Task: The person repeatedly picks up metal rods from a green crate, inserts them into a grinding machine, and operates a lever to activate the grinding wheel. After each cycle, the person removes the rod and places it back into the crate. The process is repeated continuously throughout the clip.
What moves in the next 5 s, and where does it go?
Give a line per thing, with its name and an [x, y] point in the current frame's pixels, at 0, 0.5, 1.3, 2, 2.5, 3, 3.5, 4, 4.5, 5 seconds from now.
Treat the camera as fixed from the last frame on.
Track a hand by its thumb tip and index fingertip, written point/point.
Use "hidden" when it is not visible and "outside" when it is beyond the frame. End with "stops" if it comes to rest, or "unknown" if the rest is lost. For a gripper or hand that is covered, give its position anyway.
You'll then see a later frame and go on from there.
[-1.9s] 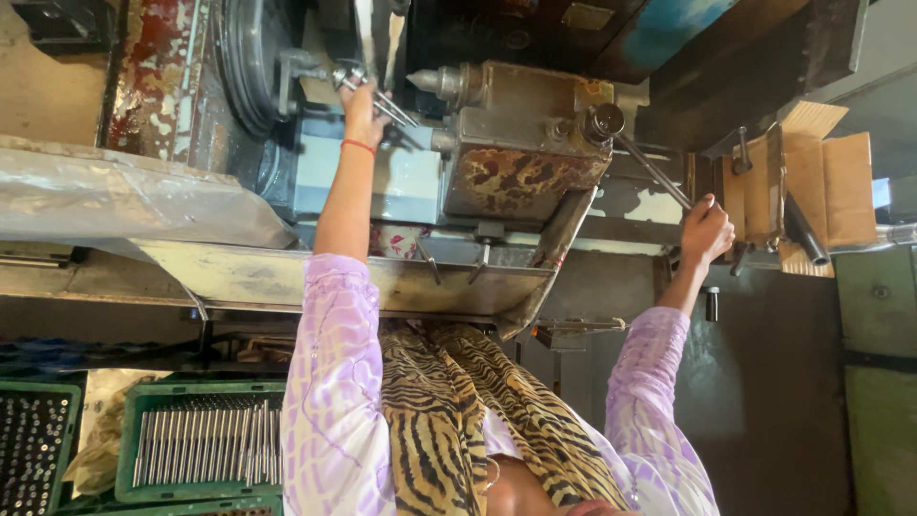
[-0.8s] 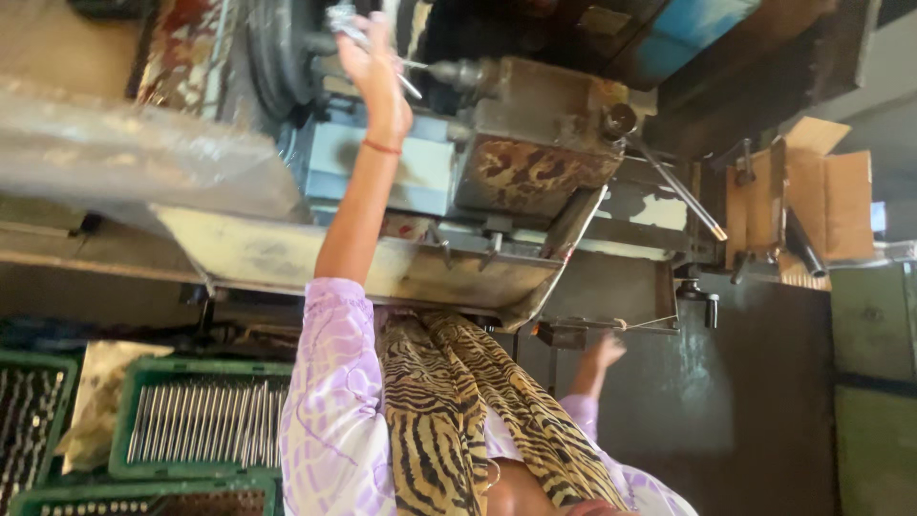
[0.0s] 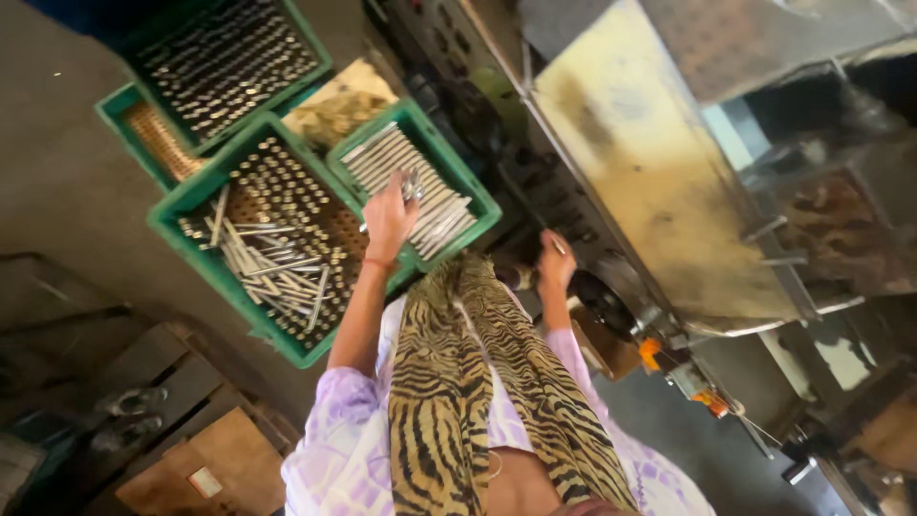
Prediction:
ring-shaped metal clamp: [410, 186] [269, 269] [290, 210] [276, 111] [405, 193] [425, 241] [438, 207] [554, 274] [517, 303] [496, 295]
steel rod: [407, 191] [269, 272] [291, 214] [277, 117] [398, 198] [425, 242] [436, 210] [406, 221] hidden hidden
stained yellow rag: [338, 118] [327, 113] [347, 193] [337, 110] [300, 125] stops
small metal key: [559, 247] hidden hidden [450, 216] [459, 244] [469, 236] hidden hidden hidden hidden
left hand: [414, 194]/[405, 172] [277, 260]/[275, 260] [303, 199]/[301, 186] [302, 100]/[292, 106] [423, 202]/[414, 190] [455, 232]/[426, 244] [455, 204]/[454, 211] [399, 227]/[412, 223] [326, 255]/[322, 249] [323, 231]/[316, 237]
right hand: [545, 230]/[547, 226] [317, 126]/[324, 107] [311, 172]/[302, 178] [428, 207]/[430, 201] [464, 246]/[457, 247] [476, 236]/[461, 243] [469, 217]/[473, 208] [568, 306]/[571, 300] [528, 326]/[532, 319] [506, 315]/[510, 309]

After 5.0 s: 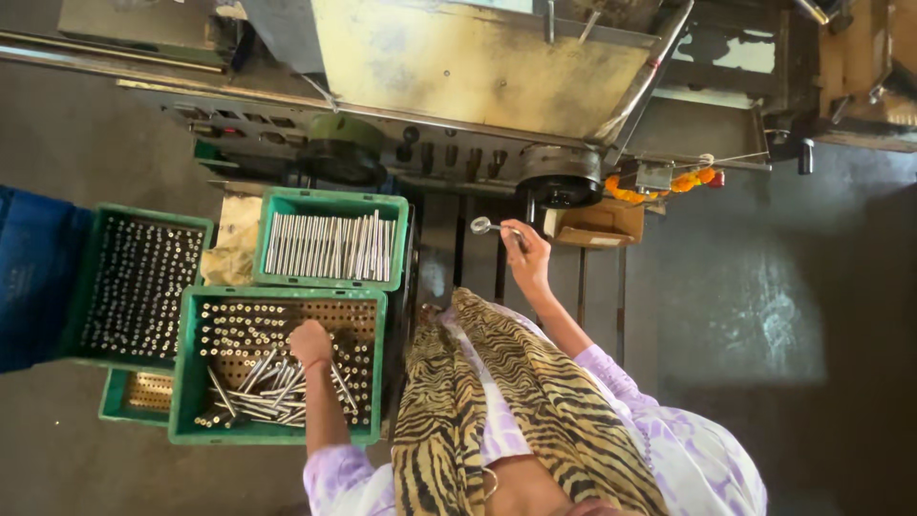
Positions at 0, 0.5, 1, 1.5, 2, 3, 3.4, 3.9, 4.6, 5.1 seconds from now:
steel machine lever: [812, 10] [812, 10] [812, 10] [812, 10] [812, 10] [812, 10] [812, 10] outside outside outside
ring-shaped metal clamp: [481, 225] [479, 203] [565, 228] [569, 241] [564, 220] [484, 155] [518, 75] outside outside outside
steel rod: [298, 344] [449, 262] [561, 237] [570, 251] [563, 228] [474, 196] [510, 118] outside outside outside
small metal key: hidden hidden hidden [619, 263] [597, 236] [531, 176] [564, 100] hidden hidden hidden
left hand: [317, 315]/[317, 326] [440, 218]/[446, 199] [584, 237]/[573, 218] [602, 247]/[590, 243] [597, 224]/[583, 218] [506, 153]/[497, 155] [541, 77]/[535, 74] outside outside outside
right hand: [504, 231]/[503, 225] [511, 211]/[505, 203] [604, 242]/[596, 234] [613, 250]/[598, 262] [596, 236]/[599, 233] [530, 189]/[524, 193] [562, 106]/[559, 114] outside outside/[814, 18] outside/[824, 5]

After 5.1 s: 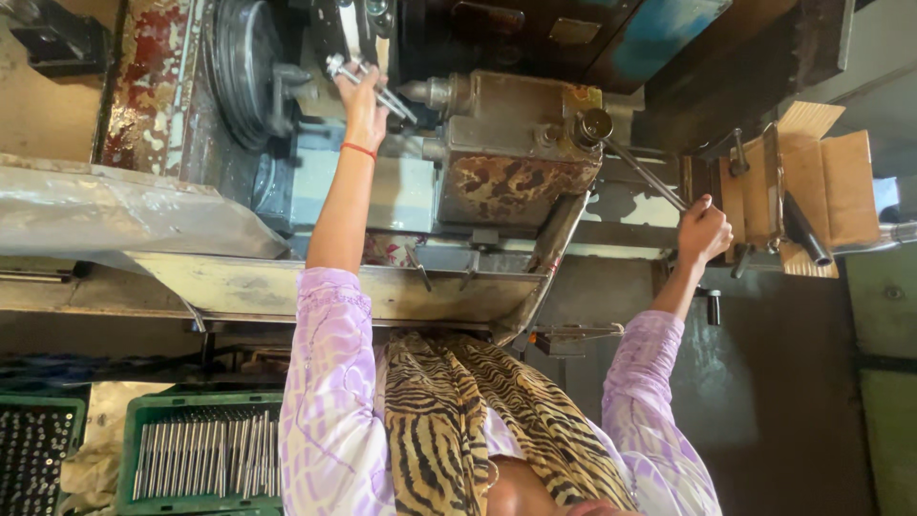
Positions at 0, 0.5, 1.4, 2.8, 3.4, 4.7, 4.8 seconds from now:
steel machine lever: [649, 176] [650, 175] [649, 176] [652, 211] stops
ring-shaped metal clamp: [341, 75] [328, 82] [317, 82] hidden hidden hidden hidden
ring-shaped metal clamp: [335, 63] [343, 79] [304, 91] [224, 409] [236, 481] [205, 467] [212, 469]
steel rod: [372, 92] [380, 96] [345, 93] [251, 405] [235, 487] [206, 471] [213, 472]
steel rod: [384, 96] [365, 98] [359, 85] hidden hidden hidden hidden
small metal key: hidden hidden hidden [423, 276] [269, 462] [293, 435] [295, 432]
left hand: [378, 56]/[356, 50] [370, 72]/[345, 64] [346, 63]/[314, 61] [195, 401]/[192, 374] [212, 469]/[213, 452] [217, 449]/[225, 462] [226, 444]/[230, 469]
right hand: [707, 189]/[698, 209] [710, 187]/[701, 210] [700, 197]/[701, 210] [404, 307]/[406, 303] [249, 472]/[269, 470] [384, 341]/[383, 341] [307, 439]/[295, 442]

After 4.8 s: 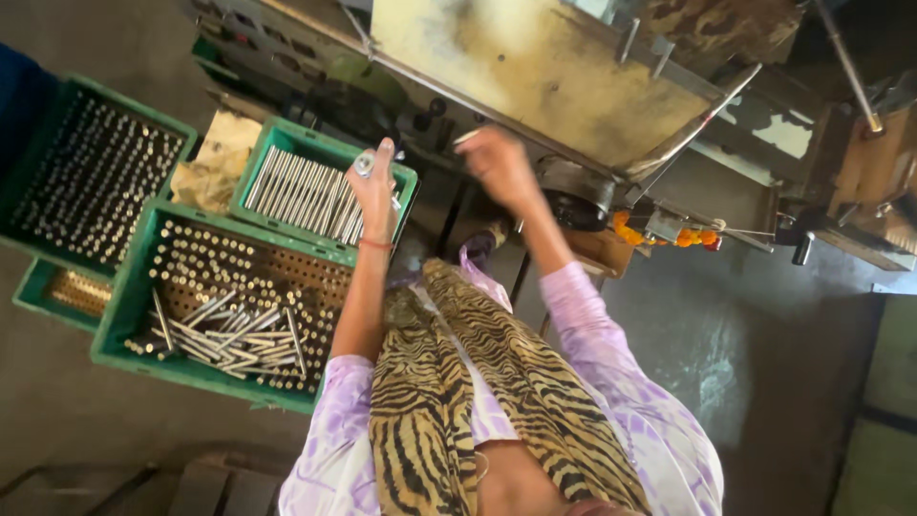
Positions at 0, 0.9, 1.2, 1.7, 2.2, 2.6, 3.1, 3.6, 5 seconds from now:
ring-shaped metal clamp: [364, 165] [327, 183] [378, 119] [471, 168] [451, 193] [397, 196] [432, 214] [443, 214] [465, 185]
steel rod: [364, 168] [328, 185] [359, 201] hidden hidden hidden hidden hidden hidden
steel rod: hidden hidden hidden hidden [288, 283] [389, 239] [421, 225] [437, 221] [448, 224]
steel rod: hidden hidden hidden [306, 272] [291, 174] stops
small metal key: [467, 138] hidden hidden hidden hidden hidden hidden hidden [504, 208]
left hand: [385, 146]/[379, 170] [336, 161]/[347, 180] [379, 186]/[374, 186] [315, 258]/[319, 258] [300, 270]/[297, 274] [395, 211]/[380, 180] [443, 228]/[430, 206] [453, 219]/[436, 199] [481, 199]/[470, 216]
right hand: [473, 150]/[464, 146] [358, 183]/[358, 168] [415, 136]/[414, 126] [498, 177]/[501, 172] [474, 203]/[477, 195] [434, 198]/[430, 189] [458, 198]/[450, 210] [475, 178]/[472, 204] [490, 212]/[500, 200]

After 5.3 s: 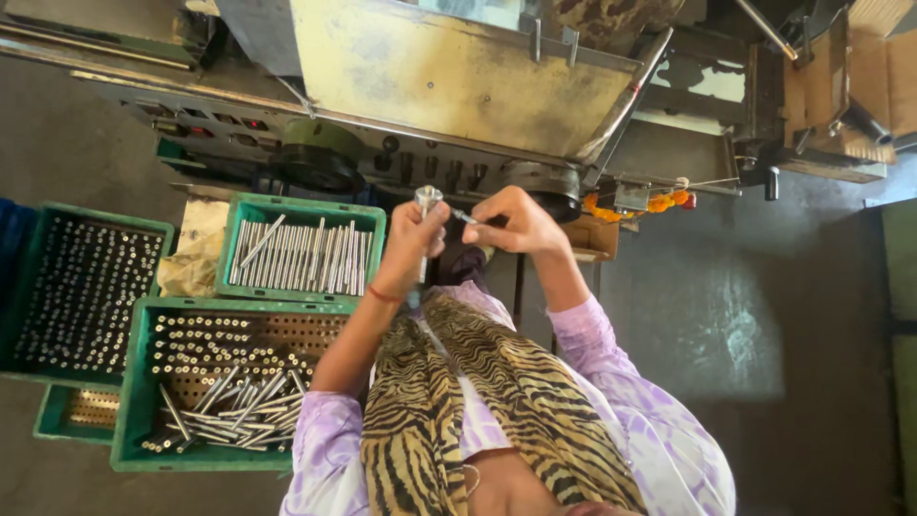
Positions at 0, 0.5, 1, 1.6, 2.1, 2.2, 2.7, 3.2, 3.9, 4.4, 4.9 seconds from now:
steel machine lever: [767, 29] [767, 29] [767, 29] outside [734, 12] [734, 10] outside outside outside stops
ring-shaped metal clamp: hidden hidden hidden outside outside outside outside outside outside outside [335, 160]
ring-shaped metal clamp: [428, 198] [441, 178] [502, 62] outside outside outside outside outside outside outside hidden
steel rod: hidden hidden hidden outside outside outside outside outside outside outside [337, 168]
steel rod: [424, 236] [436, 207] [484, 103] outside outside outside outside outside outside stops
small metal key: [467, 218] [488, 195] [550, 92] hidden hidden hidden hidden hidden hidden hidden hidden
left hand: [444, 207]/[436, 226] [461, 189]/[456, 208] [508, 67]/[505, 76] outside outside outside outside outside outside outside/[435, 10] [353, 155]/[338, 164]
right hand: [471, 238]/[479, 238] [489, 214]/[487, 214] [538, 97]/[555, 102] [796, 2]/[789, 26] [788, 24]/[775, 54] [790, 22]/[776, 52] [803, 10]/[786, 43] [803, 10]/[788, 42] [768, 108]/[746, 125] [652, 184]/[641, 184] [438, 160]/[433, 165]

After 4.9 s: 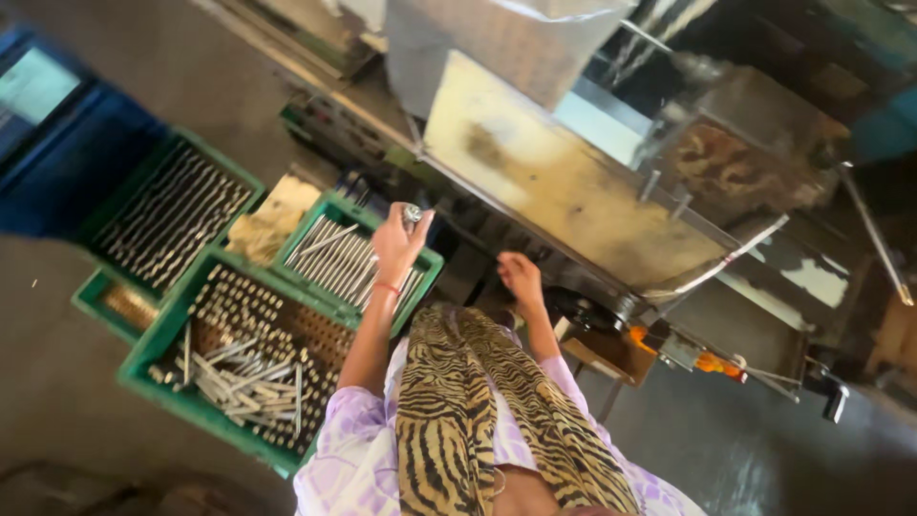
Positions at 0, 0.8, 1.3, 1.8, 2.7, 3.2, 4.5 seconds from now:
ring-shaped metal clamp: [411, 215] [343, 273] [334, 278] [344, 270] [498, 290] [502, 312] [476, 307]
steel rod: [410, 221] [346, 272] [338, 276] [347, 269] [373, 266] hidden hidden
left hand: [429, 215]/[413, 218] [366, 252]/[356, 276] [356, 256]/[348, 280] [366, 243]/[363, 262] [394, 267]/[396, 261] [377, 241]/[379, 236] [282, 323]/[280, 325]
right hand: [502, 249]/[496, 249] [391, 254]/[391, 269] [389, 257]/[385, 274] [380, 259]/[379, 256] [524, 304]/[527, 300] [526, 328]/[529, 323] [497, 318]/[501, 311]

